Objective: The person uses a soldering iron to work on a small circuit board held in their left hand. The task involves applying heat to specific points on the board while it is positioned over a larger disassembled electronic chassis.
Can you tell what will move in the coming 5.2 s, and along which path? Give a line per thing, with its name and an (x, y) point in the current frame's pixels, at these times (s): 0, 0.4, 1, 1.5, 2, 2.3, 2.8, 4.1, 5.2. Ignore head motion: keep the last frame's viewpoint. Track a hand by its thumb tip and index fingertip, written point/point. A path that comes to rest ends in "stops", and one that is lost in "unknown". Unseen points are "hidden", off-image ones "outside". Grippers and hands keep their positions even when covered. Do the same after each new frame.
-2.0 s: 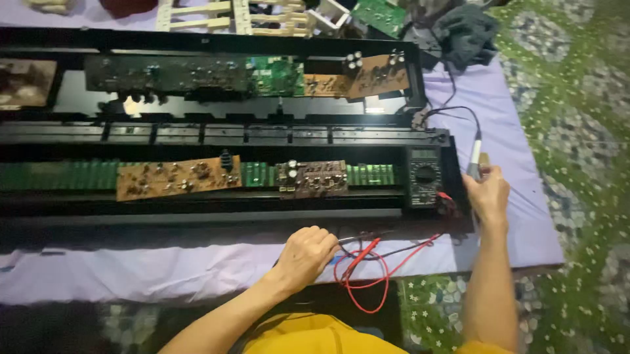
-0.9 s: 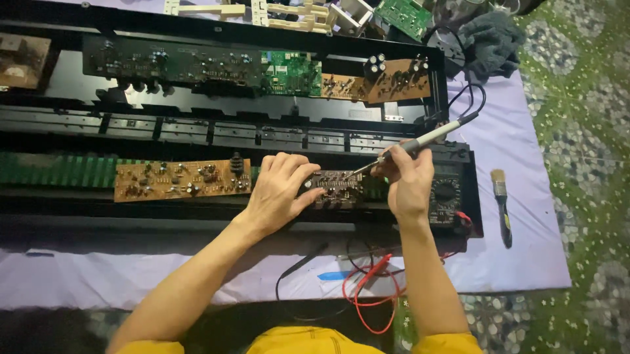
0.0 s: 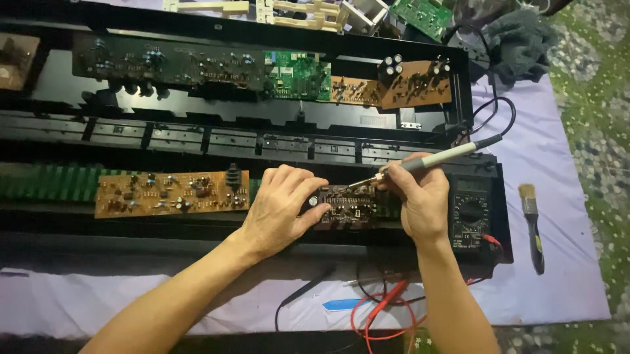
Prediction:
right hand: (393, 166)/(406, 160) (393, 166)/(405, 161) (389, 167)/(404, 163) (408, 162)/(417, 161) (406, 162)/(417, 160) stops

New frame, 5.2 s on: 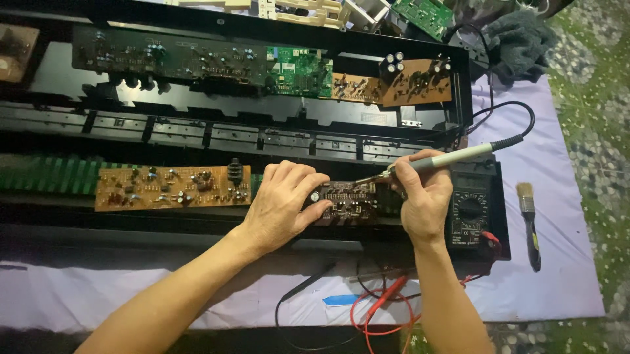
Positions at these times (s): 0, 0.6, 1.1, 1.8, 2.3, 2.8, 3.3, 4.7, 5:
right hand: (401, 161)/(415, 159) (414, 158)/(425, 158) (403, 159)/(416, 157) (392, 165)/(408, 161) (393, 163)/(409, 162) (401, 160)/(420, 160) (394, 165)/(409, 163) (396, 163)/(395, 168) (397, 163)/(396, 167)

